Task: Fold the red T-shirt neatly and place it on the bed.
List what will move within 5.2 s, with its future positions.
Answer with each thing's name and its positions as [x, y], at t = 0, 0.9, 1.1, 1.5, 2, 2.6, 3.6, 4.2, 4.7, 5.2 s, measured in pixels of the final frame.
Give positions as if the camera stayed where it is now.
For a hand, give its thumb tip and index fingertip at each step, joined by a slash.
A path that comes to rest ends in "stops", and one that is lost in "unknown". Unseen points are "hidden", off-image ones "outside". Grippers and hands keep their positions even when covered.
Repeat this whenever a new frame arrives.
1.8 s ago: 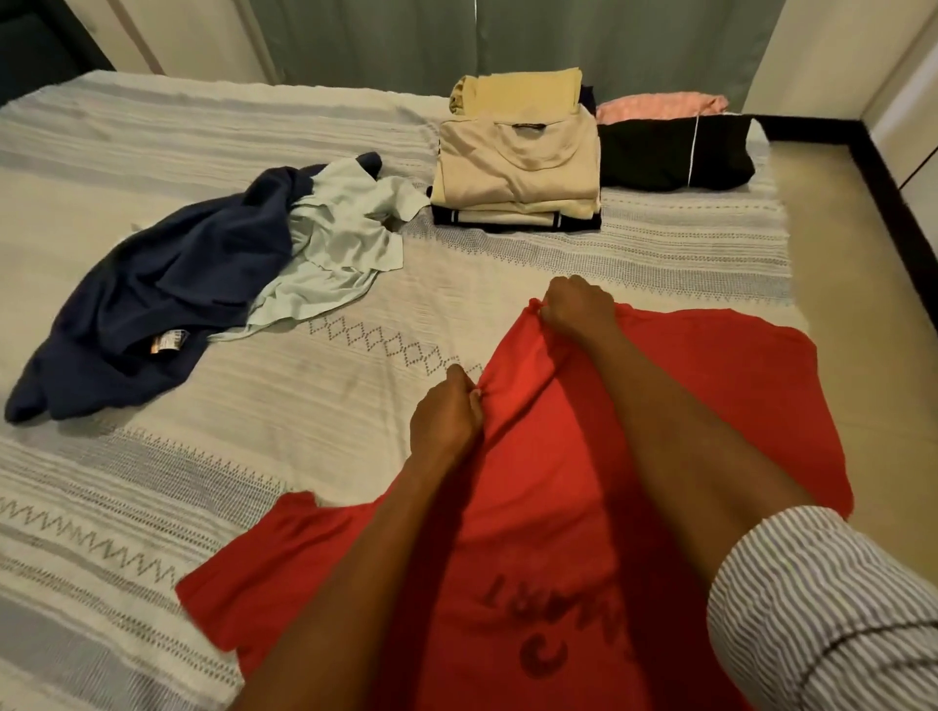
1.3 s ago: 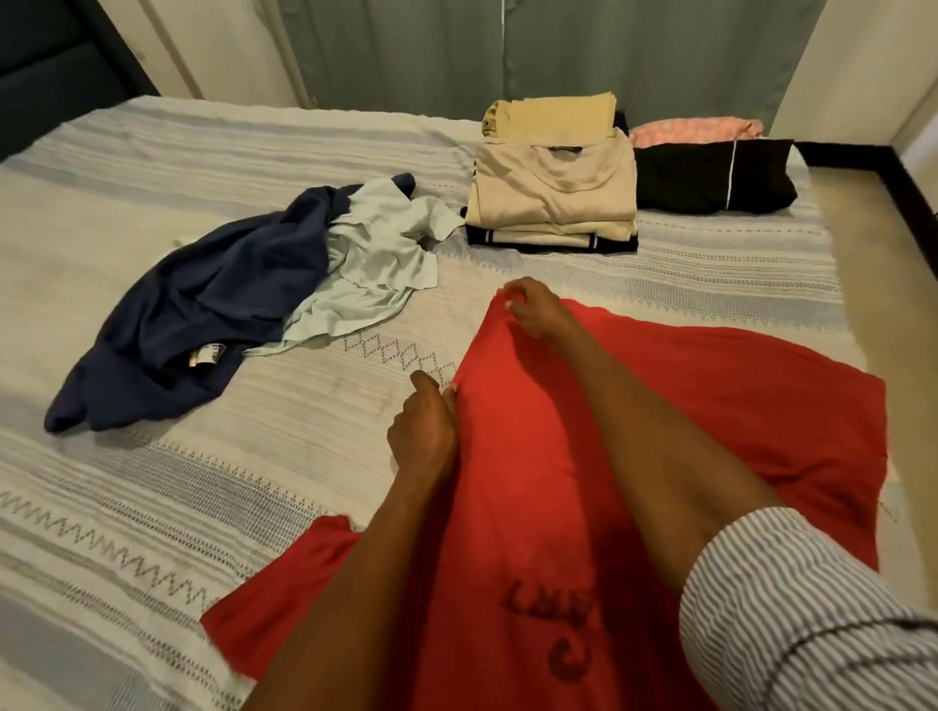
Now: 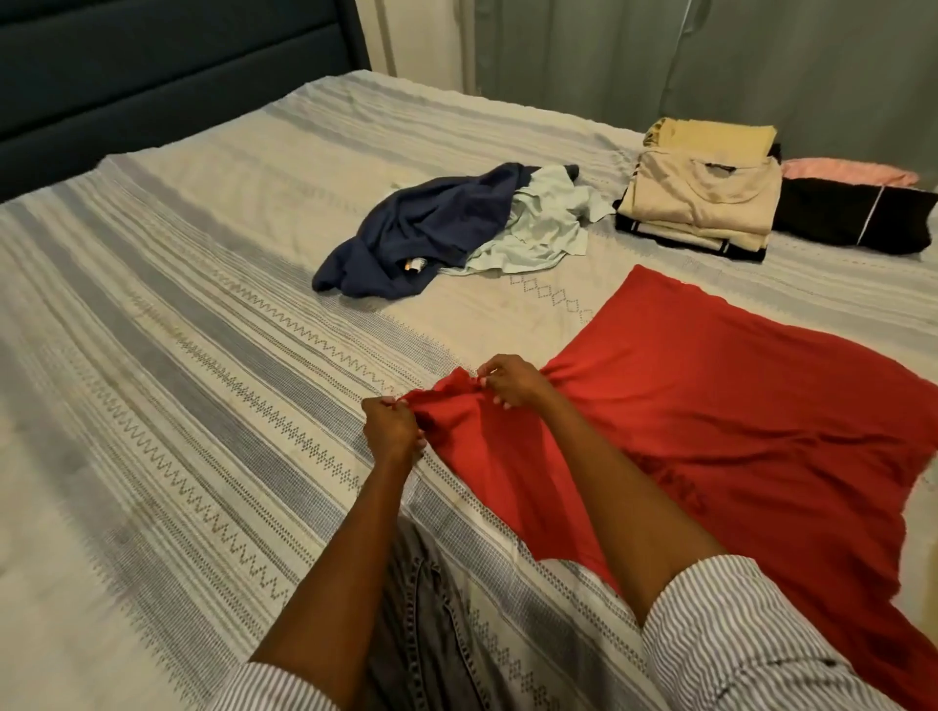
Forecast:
red T-shirt: [689, 447] [669, 438] [671, 436] [684, 444] [728, 468] [769, 492] [757, 507] [733, 454] [742, 431] [741, 443]
left hand: [398, 402]/[391, 405] [405, 407]/[403, 404] [401, 408]/[383, 397] [455, 433]/[452, 445] [505, 442]/[507, 459] [625, 533]/[607, 579] [687, 480]/[669, 513] [688, 352]/[654, 339] [694, 316]/[673, 324] [707, 343]/[696, 349]
right hand: [490, 381]/[484, 377] [458, 352]/[464, 353] [477, 346]/[478, 345] [500, 384]/[524, 388] [555, 382]/[560, 387] [658, 459]/[655, 463] [708, 433]/[696, 427] [701, 303]/[697, 300] [730, 258]/[718, 254] [739, 299]/[726, 290]

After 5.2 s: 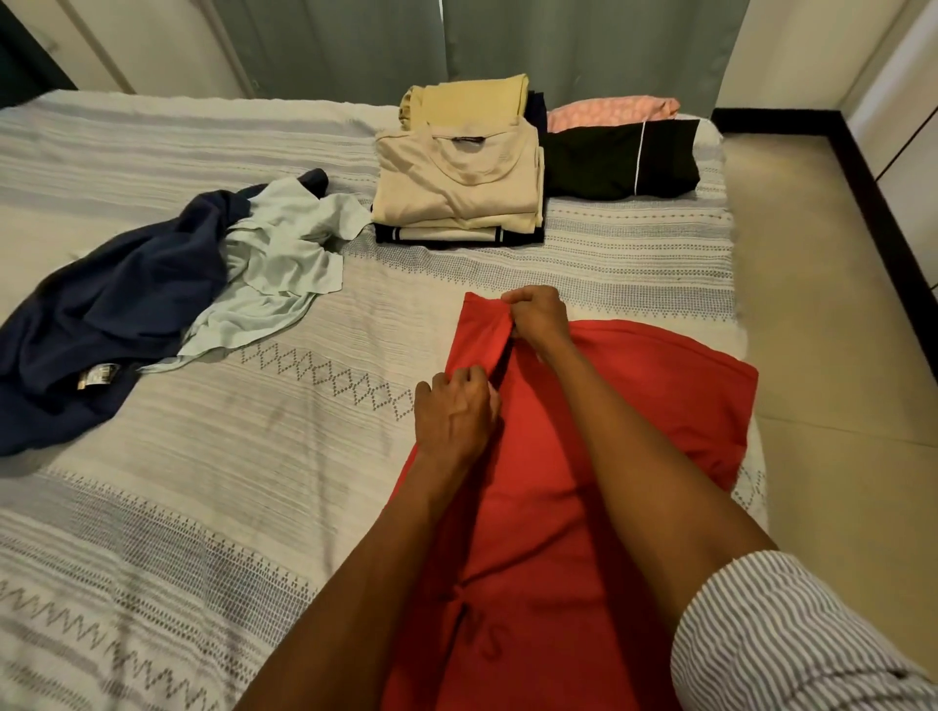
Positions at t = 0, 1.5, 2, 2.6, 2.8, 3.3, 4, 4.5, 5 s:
red T-shirt: [550, 506] [559, 582] [557, 584] [545, 589] [535, 575] [526, 619] [539, 668] outside outside
left hand: [478, 392]/[469, 402] [475, 621]/[459, 611] [356, 600]/[341, 606] [311, 702]/[295, 693] [304, 679]/[296, 670] outside/[373, 671] outside outside outside
right hand: [516, 311]/[498, 306] [514, 496]/[531, 497] [440, 496]/[410, 474] [447, 455]/[437, 447] [430, 469]/[423, 438] [466, 588]/[497, 517] outside outside outside

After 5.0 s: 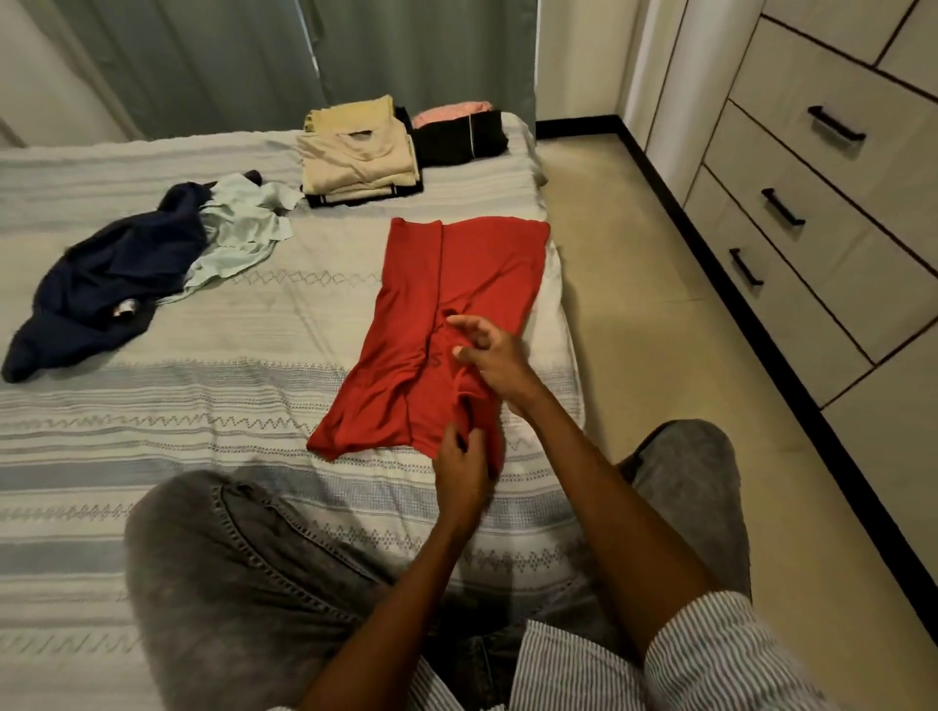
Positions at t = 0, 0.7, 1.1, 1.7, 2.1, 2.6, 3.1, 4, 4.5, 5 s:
red T-shirt: [437, 330] [394, 338] [407, 341] [408, 329] [399, 331] [390, 329] [388, 331] [406, 323] [418, 304] [410, 312]
left hand: [476, 432]/[480, 439] [388, 461]/[378, 453] [422, 433]/[414, 416] [337, 422]/[342, 434] [318, 422]/[323, 424] [326, 413]/[333, 417] [427, 429]/[418, 438] [477, 304]/[470, 295] [460, 245]/[465, 255] [426, 275]/[419, 290]
right hand: [459, 359]/[453, 330] [435, 388]/[445, 373] [433, 385]/[432, 381] [382, 370]/[371, 355] [357, 356]/[351, 356] [347, 331]/[361, 340] [441, 365]/[427, 366] [509, 239]/[505, 239] [498, 189]/[492, 200] [456, 224]/[447, 218]

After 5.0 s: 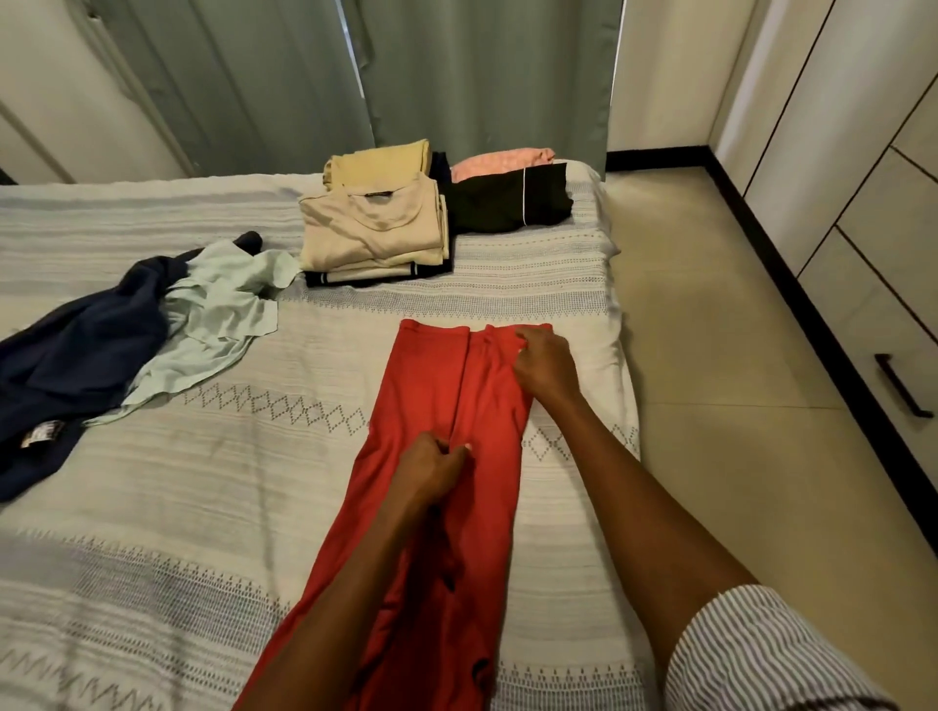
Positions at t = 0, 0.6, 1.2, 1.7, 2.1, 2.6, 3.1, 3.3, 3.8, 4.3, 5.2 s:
red T-shirt: [440, 491] [430, 508] [416, 520] [412, 553] [418, 564] [435, 529] [445, 511] [446, 495] [436, 491] [421, 497] [343, 666]
left hand: [469, 442]/[456, 462] [472, 495]/[450, 522] [448, 555]/[426, 580] [422, 624]/[412, 596] [440, 596]/[428, 537] [425, 493]/[419, 444] [411, 347]/[381, 351] [415, 315]/[410, 319] [408, 341]/[391, 324] [329, 527]/[340, 484] outside
right hand: [525, 354]/[514, 338] [518, 362]/[551, 339] [510, 427]/[551, 404] [505, 583]/[500, 568] [461, 565]/[467, 515] [458, 439]/[474, 398] [523, 334]/[550, 349] [524, 317]/[533, 314] [508, 353]/[551, 325] [489, 539]/[495, 497] outside

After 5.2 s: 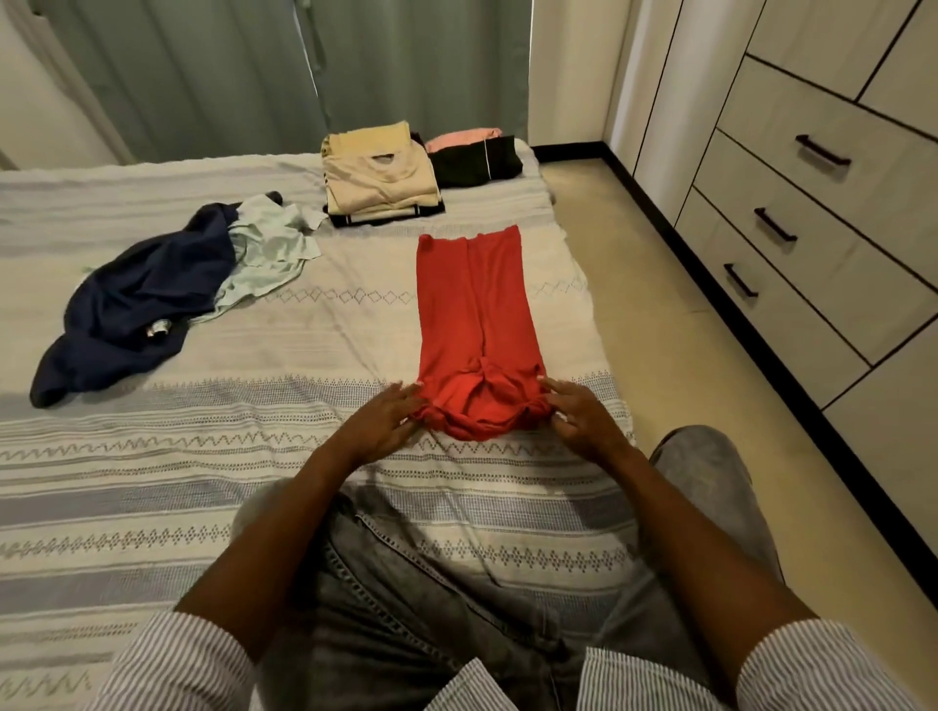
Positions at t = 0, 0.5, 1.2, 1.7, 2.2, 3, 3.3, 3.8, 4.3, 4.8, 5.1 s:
red T-shirt: [476, 334] [503, 345] [484, 317] [478, 294] [486, 303] [503, 280] [522, 325] [506, 341] [506, 371] [501, 371] [498, 376]
left hand: [431, 416]/[435, 402] [441, 332]/[448, 320] [422, 247]/[419, 258] [464, 287]/[462, 281] [464, 363]/[455, 336] [445, 247]/[447, 249] [440, 207]/[438, 235] [443, 271]/[449, 304] [464, 357]/[462, 358] [488, 363]/[464, 333] [474, 350]/[459, 322]
right hand: [550, 411]/[530, 400] [563, 314]/[550, 306] [518, 240]/[520, 247] [478, 299]/[482, 282] [534, 345]/[532, 321] [576, 229]/[566, 220] [577, 202]/[563, 198] [570, 278]/[559, 280] [554, 347]/[551, 349] [503, 365]/[513, 330] [507, 355]/[512, 330]

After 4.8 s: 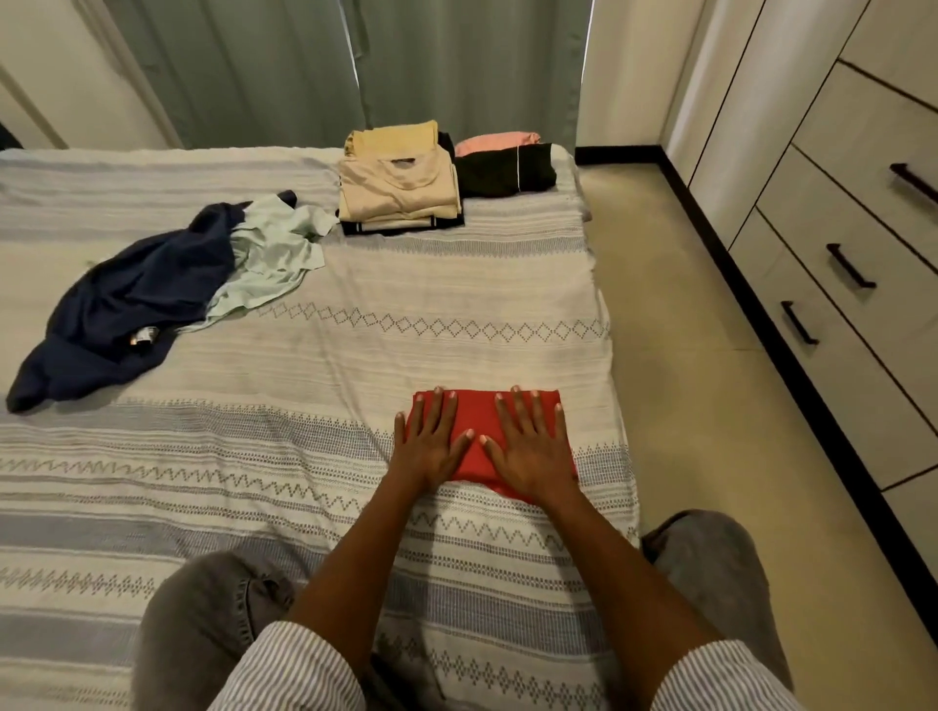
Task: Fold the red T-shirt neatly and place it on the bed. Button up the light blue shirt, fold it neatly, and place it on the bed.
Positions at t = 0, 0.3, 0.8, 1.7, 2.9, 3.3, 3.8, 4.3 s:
red T-shirt: [487, 437] [483, 442] [484, 420] [407, 137] [399, 180] stops
light blue shirt: [274, 254] [274, 254] [274, 254] [274, 254] [276, 244] [302, 270] [348, 361] [394, 411]
navy blue garment: [129, 303] [129, 303] [129, 303] [129, 303] [129, 303] [175, 290] [212, 306] [228, 353]
left hand: [469, 431]/[448, 391] [456, 414]/[444, 379] [440, 377]/[434, 369] [370, 141]/[372, 123] [291, 268]/[288, 265] [345, 302]/[353, 318] [426, 420]/[432, 438] [374, 380]/[360, 392]
right hand: [485, 437]/[504, 393] [492, 425]/[503, 393] [526, 379]/[522, 372] [438, 129]/[430, 111] [344, 287]/[344, 273] [391, 295]/[389, 284] [406, 403]/[415, 357] [459, 436]/[436, 443]

